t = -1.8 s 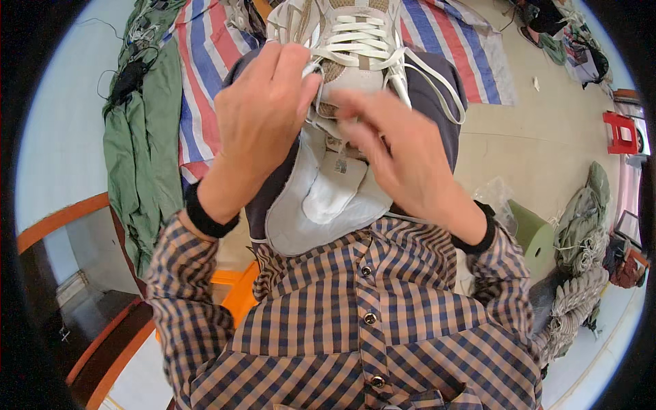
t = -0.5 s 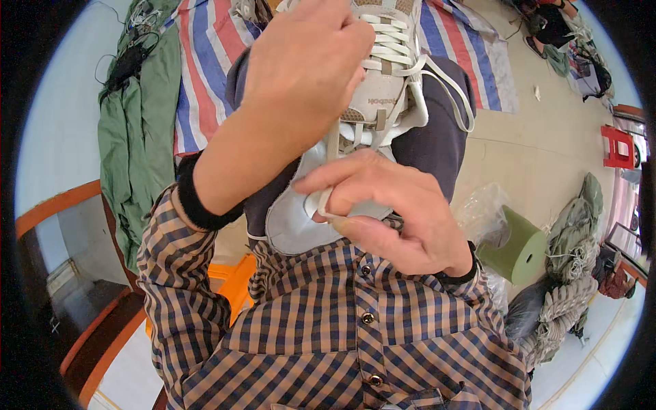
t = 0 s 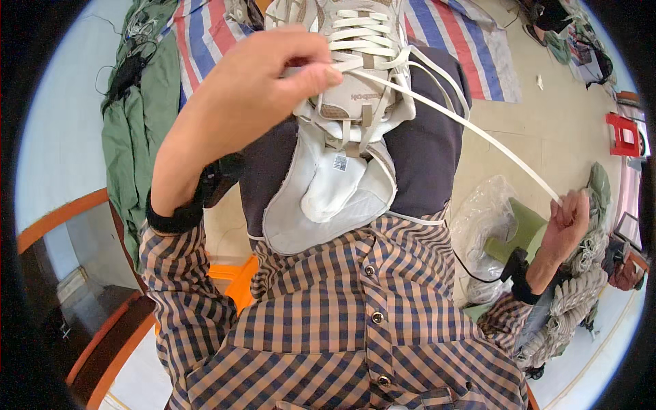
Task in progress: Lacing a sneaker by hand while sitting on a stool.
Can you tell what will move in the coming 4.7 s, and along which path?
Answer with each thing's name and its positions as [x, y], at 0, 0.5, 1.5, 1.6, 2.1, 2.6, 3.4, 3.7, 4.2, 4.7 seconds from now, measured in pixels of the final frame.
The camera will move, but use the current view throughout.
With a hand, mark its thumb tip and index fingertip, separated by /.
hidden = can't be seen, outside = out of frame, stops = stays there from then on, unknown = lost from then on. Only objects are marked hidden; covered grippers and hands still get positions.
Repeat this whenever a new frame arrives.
white flat shoelace: [364, 68] [368, 70] [370, 70] [367, 71] [373, 73] [368, 76] [379, 68] [378, 156] [370, 74] [364, 74]
left hand: [322, 84]/[313, 72] [325, 95]/[317, 55] [386, 168]/[389, 184] [341, 196]/[352, 197] [157, 184]/[171, 193] [167, 205]/[174, 206] [355, 90]/[356, 71] [396, 49]/[401, 38] [118, 175]/[112, 151] [286, 135]/[277, 88]
right hand: [581, 196]/[570, 205] [532, 209]/[531, 220] [410, 72]/[418, 60] [421, 85]/[425, 72] [462, 70]/[463, 69] [425, 88]/[430, 95] [395, 209]/[388, 198] [404, 221]/[396, 209] [477, 153]/[477, 144] [432, 132]/[432, 118]

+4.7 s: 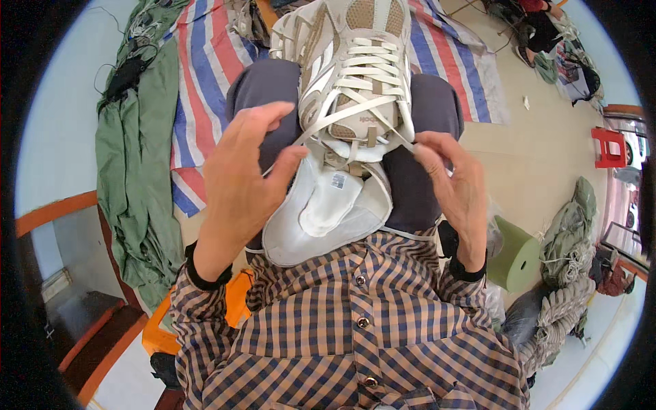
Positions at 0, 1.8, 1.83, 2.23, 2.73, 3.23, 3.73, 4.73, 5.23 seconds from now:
white flat shoelace: [364, 99] [361, 95] [362, 96] [335, 100] [337, 105] [365, 94] [371, 90] [363, 88] [361, 83]
white and beige sneaker: [361, 80] [361, 80] [361, 80] [361, 80] [361, 80] [361, 80] [361, 80] [367, 54] [368, 63]
left hand: [290, 152]/[285, 107] [203, 146]/[209, 139] [199, 151]/[204, 145] [226, 190]/[226, 188] [246, 216]/[247, 217] [227, 212]/[237, 214] [395, 149]/[393, 150] [367, 142]/[373, 134] unknown
right hand: [422, 153]/[423, 140] [470, 157]/[466, 150] [474, 160]/[469, 153] [442, 203]/[437, 200] [420, 218]/[418, 219] [452, 168]/[446, 162] [418, 104]/[423, 94] [383, 130]/[399, 102] [379, 118]/[390, 111]

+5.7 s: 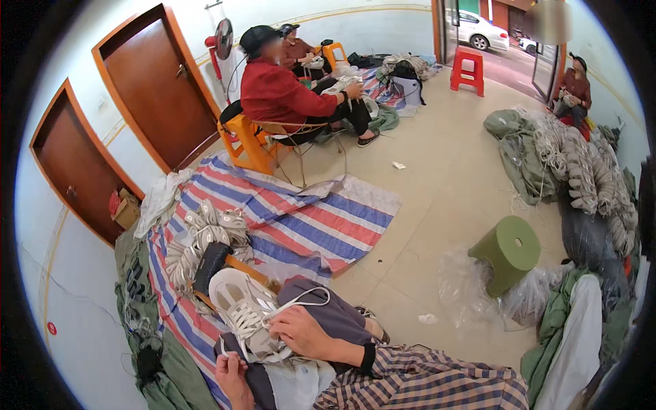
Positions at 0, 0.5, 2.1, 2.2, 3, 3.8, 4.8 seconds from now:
white flat shoelace: [252, 326] [254, 320] [251, 314] [250, 313] [250, 316] [259, 314] [258, 320]
left hand: [230, 354]/[233, 356] [243, 347]/[245, 347] [243, 341]/[240, 335] [242, 342]/[241, 335] [266, 377]/[264, 376] [248, 323]/[243, 316] [247, 339]/[236, 330]
right hand: [281, 336]/[275, 334] [292, 324]/[269, 322] [288, 318]/[277, 316] [288, 320]/[278, 317] [290, 370]/[290, 367] [286, 354]/[283, 362] [349, 295]/[344, 292]

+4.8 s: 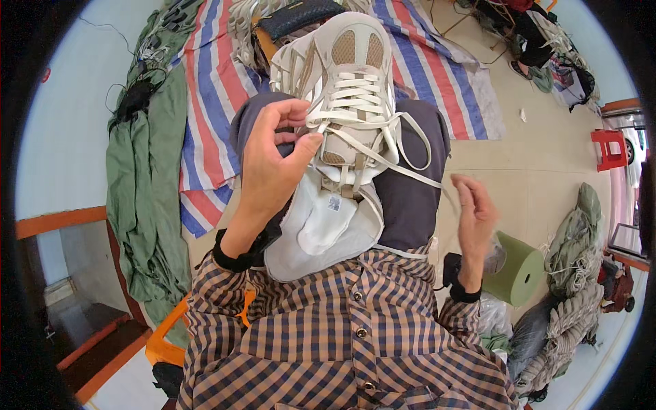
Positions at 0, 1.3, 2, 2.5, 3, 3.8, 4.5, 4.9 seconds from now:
white flat shoelace: [356, 121] [360, 130] [361, 130] [359, 134] [358, 141] [356, 148] [348, 142] [349, 119]
left hand: [315, 134]/[306, 109] [327, 139]/[323, 139] [282, 208]/[282, 201] [339, 228]/[346, 193] [353, 232]/[356, 240] [147, 268]/[154, 276] [239, 192]/[239, 179] [332, 172]/[330, 155]
right hand: [462, 188]/[457, 180] [438, 209]/[430, 214] [417, 142]/[412, 128] [421, 155]/[423, 128] [449, 186]/[431, 138] [417, 146]/[433, 114] [403, 181]/[410, 152] [379, 240]/[372, 218]

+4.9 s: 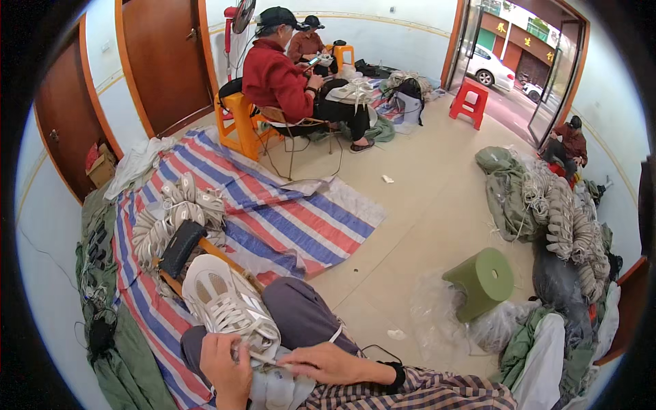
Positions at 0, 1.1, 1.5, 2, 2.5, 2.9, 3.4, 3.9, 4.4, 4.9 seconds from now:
white flat shoelace: [231, 320] [228, 314] [233, 314] [235, 331] [242, 334] [241, 334] [243, 329] [243, 333] [237, 325] [234, 329]
left hand: [244, 351]/[234, 343] [243, 340]/[240, 335] [243, 345]/[241, 328] [217, 358]/[216, 350] [194, 384]/[194, 378] [186, 398]/[187, 395] [196, 402]/[205, 405] [251, 387]/[257, 391] [264, 353]/[276, 355] [236, 372]/[246, 373]
right hand: [294, 370]/[282, 362] [290, 388]/[281, 383] [305, 357]/[294, 350] [326, 327]/[315, 315] [357, 309]/[350, 302] [387, 313]/[379, 309] [359, 310]/[358, 315] [309, 306]/[307, 306] [277, 313]/[278, 305] [319, 252]/[307, 224]

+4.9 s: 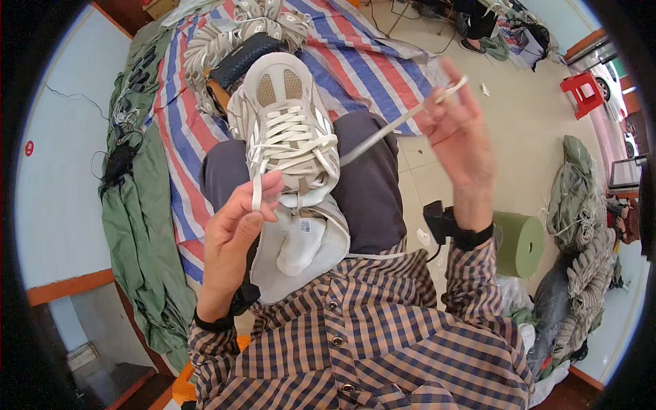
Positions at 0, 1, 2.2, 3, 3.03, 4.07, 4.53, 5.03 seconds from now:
left hand: [265, 212]/[278, 216] [308, 205]/[318, 206] [305, 201]/[315, 204] [307, 196]/[315, 199] [307, 195]/[316, 199] [306, 187]/[312, 187] [304, 177]/[311, 176] [303, 175]/[310, 173]
right hand: [448, 101]/[440, 66] [331, 153]/[335, 125] [322, 165]/[327, 140] [325, 177]/[327, 148] [326, 177]/[328, 147] [324, 174]/[330, 165] stops

